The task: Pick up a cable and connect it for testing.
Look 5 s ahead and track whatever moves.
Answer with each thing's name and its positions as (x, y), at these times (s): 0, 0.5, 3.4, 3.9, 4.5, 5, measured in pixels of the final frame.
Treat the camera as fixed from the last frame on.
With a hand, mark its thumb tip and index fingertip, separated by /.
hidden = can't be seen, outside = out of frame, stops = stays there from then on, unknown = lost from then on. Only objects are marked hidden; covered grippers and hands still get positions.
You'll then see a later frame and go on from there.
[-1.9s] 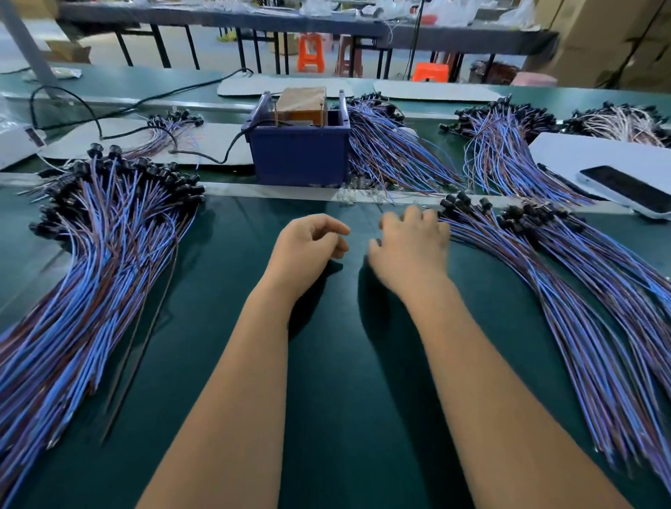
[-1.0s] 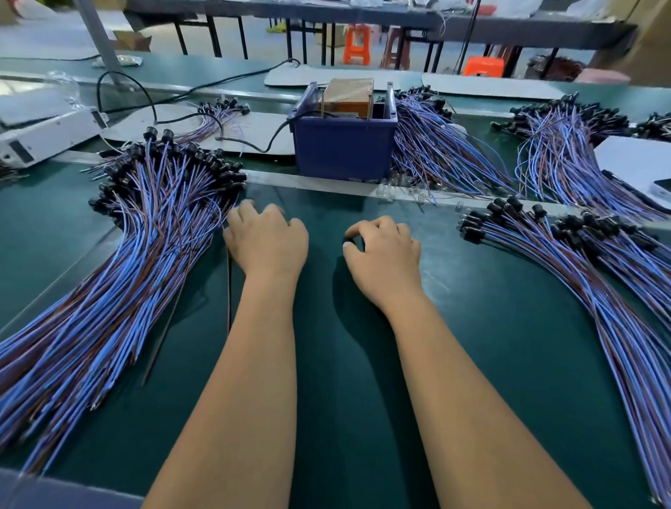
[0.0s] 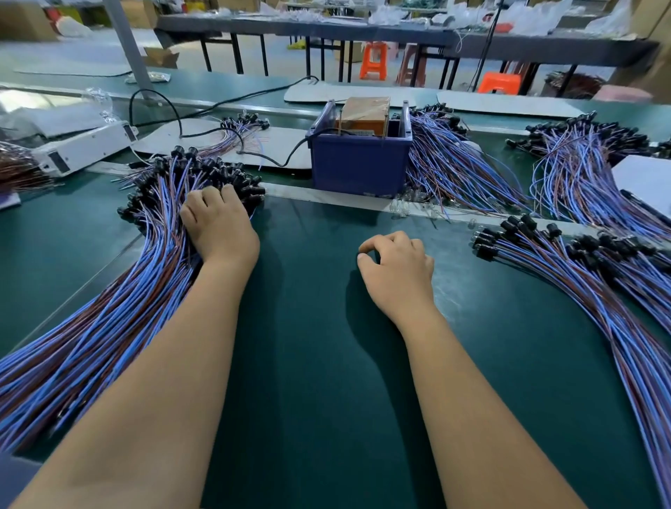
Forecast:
blue and brown cable with bulb socket: hidden hidden (378, 273) (404, 263) (415, 254) (410, 252)
left hand: (227, 224)/(222, 200) (230, 220)/(236, 198) (363, 225)/(380, 229) (337, 220)/(359, 220) (338, 223)/(347, 214) (329, 220)/(347, 213)
right hand: (366, 251)/(359, 249) (366, 250)/(359, 248) (375, 235)/(369, 239) (403, 223)/(396, 226) (418, 229)/(413, 214) (416, 221)/(410, 214)

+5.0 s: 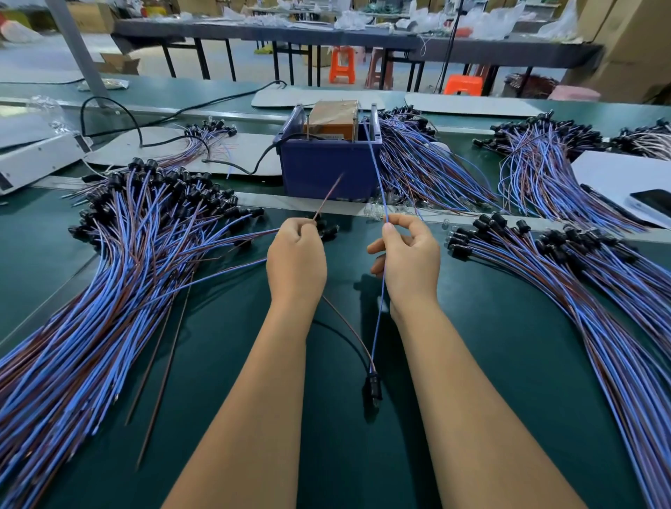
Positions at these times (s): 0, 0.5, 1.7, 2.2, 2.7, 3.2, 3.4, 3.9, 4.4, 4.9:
blue and brown cable with bulb socket: (386, 257) (395, 252) (393, 252) (392, 250) (392, 251) (388, 250) (363, 255) (331, 226) (423, 238) (582, 309)
left hand: (301, 229)/(319, 221) (293, 224)/(303, 215) (294, 219)/(302, 211) (298, 217)/(304, 210) (298, 217)/(306, 208) (306, 214)/(317, 210) (333, 216)/(347, 216) (310, 211)/(321, 213) (396, 255)/(390, 253) (436, 308)/(458, 303)
right hand: (390, 226)/(384, 219) (399, 229)/(389, 218) (395, 222)/(389, 209) (393, 222)/(386, 209) (393, 222)/(385, 209) (386, 224)/(378, 216) (353, 233)/(346, 227) (320, 265)/(324, 220) (441, 221)/(423, 225) (535, 226)/(543, 251)

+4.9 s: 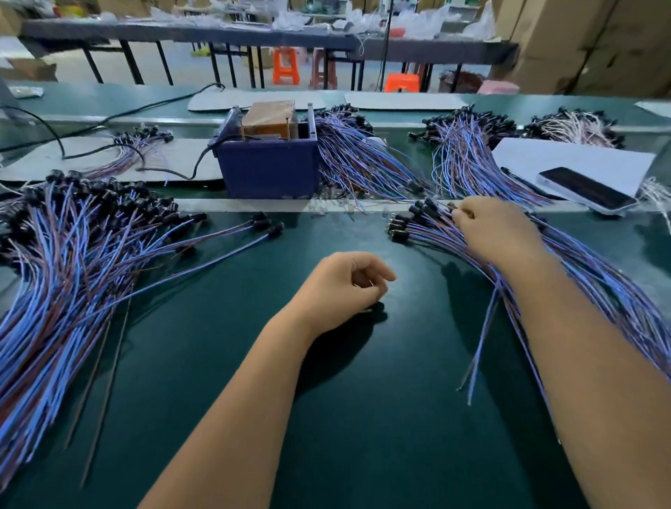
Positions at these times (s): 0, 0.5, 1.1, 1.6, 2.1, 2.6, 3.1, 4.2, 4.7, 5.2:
blue and brown cable with bulb socket: (183, 274) (183, 274) (174, 284) (269, 234) (288, 214) (286, 255) (276, 247) (243, 256) stops
left hand: (378, 289)/(394, 282) (324, 251)/(339, 252) (243, 258)/(254, 240) (319, 236)/(325, 239) (276, 242)/(294, 238) (292, 215)/(302, 218) (276, 218)/(284, 221) (244, 234)/(261, 217) (237, 233)/(248, 210) (240, 230)/(248, 209)
right hand: (458, 206)/(466, 228) (340, 225)/(337, 213) (324, 236)/(307, 237) (331, 211)/(297, 225) (313, 225)/(303, 218) (290, 256)/(291, 253) (296, 233)/(289, 235) (315, 221)/(306, 212) stops

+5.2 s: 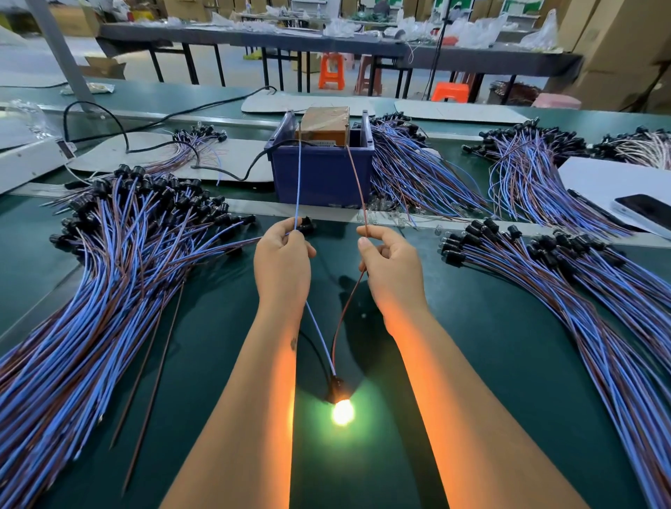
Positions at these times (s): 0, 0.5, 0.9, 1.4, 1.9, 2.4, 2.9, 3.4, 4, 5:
blue and brown cable with bulb socket: (298, 268) (297, 267) (320, 271) (329, 249) (398, 238) (432, 316) (561, 303) (536, 307) stops
blue and brown cable with bulb socket: (206, 252) (206, 252) (206, 252) (206, 252) (206, 252) (206, 252) (206, 252) (203, 253) (221, 257) (356, 285)
left hand: (290, 237)/(300, 217) (289, 237)/(297, 216) (323, 225)/(336, 220) (311, 216)/(314, 226) (374, 262)/(366, 260) (387, 305)/(411, 305) (395, 298)/(413, 299) (319, 253)/(325, 251) (271, 247)/(279, 233) (390, 327)/(420, 319)
right hand: (365, 237)/(358, 226) (366, 236)/(358, 225) (348, 235)/(348, 218) (322, 262)/(323, 243) (423, 219)/(409, 227) (409, 234)/(406, 255) (495, 287)/(509, 285) (383, 251)/(376, 250) (378, 252)/(372, 255) (355, 244)/(339, 242)

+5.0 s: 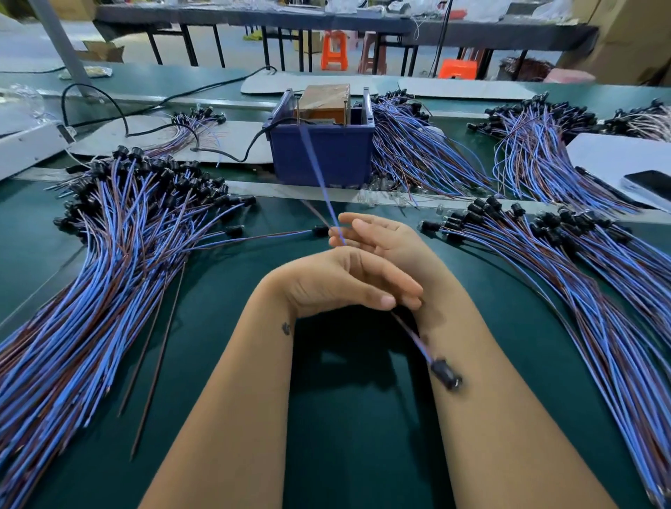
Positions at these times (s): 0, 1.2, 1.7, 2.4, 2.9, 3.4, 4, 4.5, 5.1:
blue and brown cable with bulb socket: (354, 262) (361, 262) (374, 252) (378, 241) (376, 242) (373, 241) (372, 241) (373, 242) (359, 240)
left hand: (388, 303)/(418, 295) (345, 221)/(349, 222) (310, 210)/(317, 212) (295, 221)/(310, 202) (288, 207)/(293, 191) (288, 206)/(293, 190) (288, 205)/(293, 189) (293, 205)/(299, 188) (328, 202)/(339, 206)
right hand: (354, 223)/(338, 221) (351, 226)/(347, 227) (373, 208)/(369, 212) (378, 217)/(365, 210) (375, 216)/(361, 206) (373, 217)/(359, 207) (371, 217)/(358, 207) (372, 217)/(358, 207) (349, 215)/(344, 216)

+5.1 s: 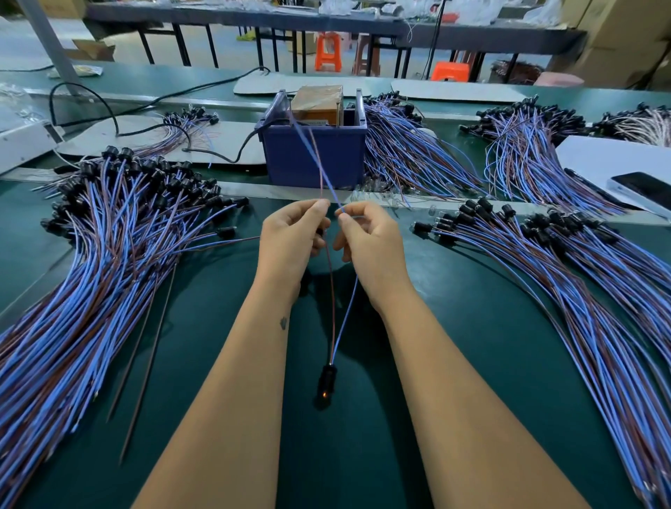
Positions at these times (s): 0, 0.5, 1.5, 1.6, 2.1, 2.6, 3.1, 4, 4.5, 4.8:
blue and brown cable with bulb socket: (351, 241) (331, 238) (412, 223) (419, 242) (487, 268) (514, 287) (508, 286) stops
blue and brown cable with bulb socket: (212, 245) (212, 245) (212, 245) (212, 245) (212, 245) (212, 245) (209, 246) (283, 217) (331, 218) (336, 252)
left hand: (321, 203)/(332, 207) (313, 200)/(319, 207) (360, 246)/(378, 237) (356, 244)/(377, 235) (355, 250)/(371, 224) (353, 252)/(361, 236) (299, 242)/(302, 235) (360, 217)/(384, 252) (312, 211)/(331, 215) (343, 218)/(350, 225)
right hand: (342, 216)/(337, 217) (325, 226)/(316, 235) (405, 204)/(404, 197) (409, 228)/(405, 225) (403, 237)/(393, 232) (438, 254)/(447, 252) (345, 243)/(348, 235) (372, 204)/(349, 213) (347, 229)/(348, 213) (338, 230)/(338, 234)

